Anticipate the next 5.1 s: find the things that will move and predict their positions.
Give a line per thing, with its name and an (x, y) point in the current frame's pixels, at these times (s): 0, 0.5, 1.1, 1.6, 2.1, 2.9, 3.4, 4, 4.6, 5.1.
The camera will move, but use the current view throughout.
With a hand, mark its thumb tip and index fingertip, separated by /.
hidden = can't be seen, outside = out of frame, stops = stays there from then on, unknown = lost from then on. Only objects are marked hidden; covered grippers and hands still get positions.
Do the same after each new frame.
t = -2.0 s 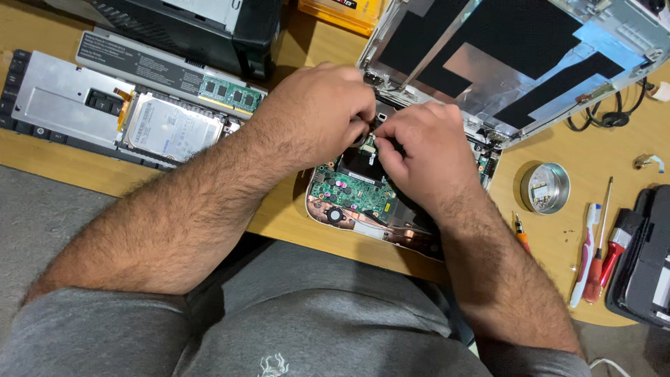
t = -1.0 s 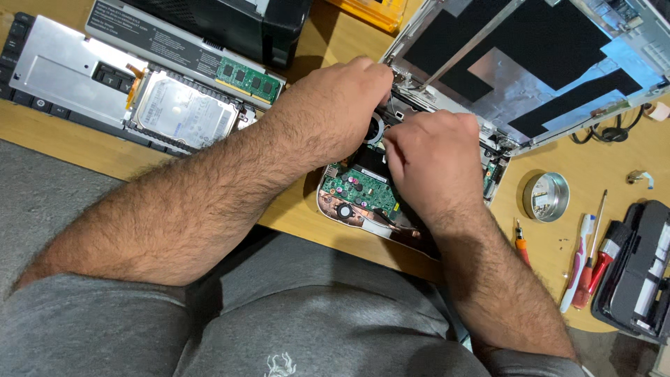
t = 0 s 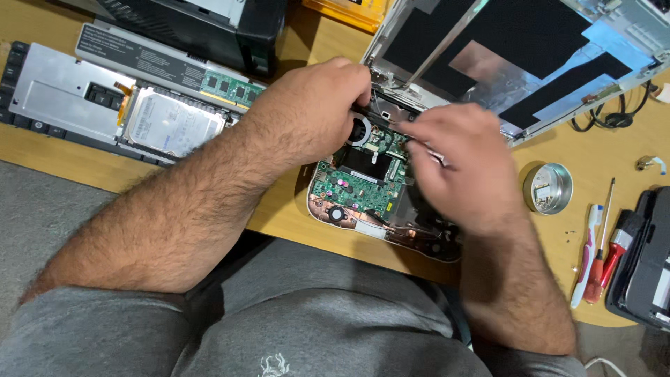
thin black laptop cable: (389, 126) (393, 138) (396, 148) (369, 126) (370, 125) (418, 139) (413, 140) (415, 139) (407, 136) (404, 134)
left hand: (342, 116)/(356, 110) (348, 121)/(354, 111) (346, 118)/(352, 107) (335, 110)/(341, 101) (336, 109)/(343, 100) (356, 126)/(379, 114) (349, 110)/(355, 106) (358, 118)/(364, 111) (364, 121)/(365, 111) (363, 125)/(356, 117)
right hand: (412, 151)/(400, 131) (632, 292)/(630, 294) outside (491, 370)/outside outside (464, 176)/(447, 162) (453, 171)/(448, 168) (453, 176)/(443, 168) (437, 188)/(417, 168) (433, 189)/(424, 164)

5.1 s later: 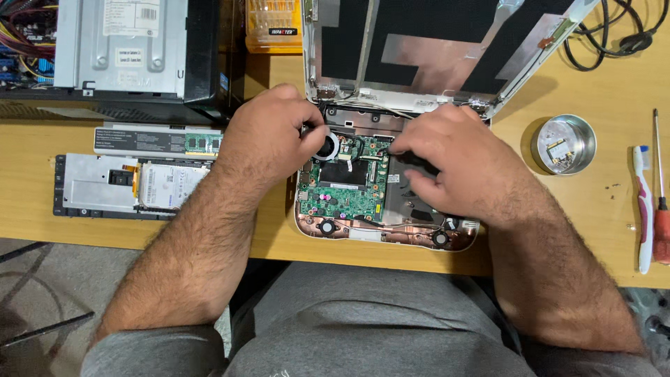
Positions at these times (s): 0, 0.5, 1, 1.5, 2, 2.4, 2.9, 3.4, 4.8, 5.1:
thin black laptop cable: (366, 135) (361, 133) (347, 133) (348, 131) (343, 131) (345, 133) (366, 135) (379, 137) (408, 147) (410, 146)
left hand: (327, 138)/(320, 132) (335, 137)/(318, 130) (334, 136)/(317, 129) (327, 133)/(319, 131) (319, 134)/(319, 133) (319, 136)/(317, 134) (318, 136)/(317, 129) (330, 145)/(329, 134) (371, 198)/(379, 154) (370, 196)/(378, 156)
right hand: (409, 180)/(394, 158) (395, 191)/(371, 153) (377, 196)/(353, 152) (371, 196)/(347, 157) (367, 189)/(353, 152) (364, 197)/(350, 159) (414, 146)/(393, 127) (427, 154)/(417, 148) (448, 160)/(443, 155) (458, 165)/(448, 167)

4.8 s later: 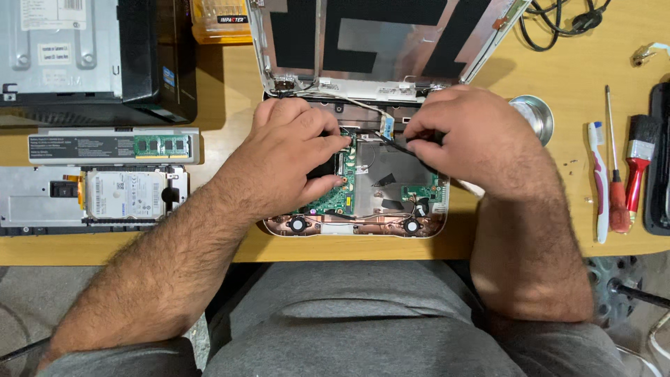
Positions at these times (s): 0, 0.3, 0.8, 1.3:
right hand: (415, 147)/(410, 143) (425, 152)/(416, 154) (411, 156)/(389, 154) (401, 149)/(372, 124)

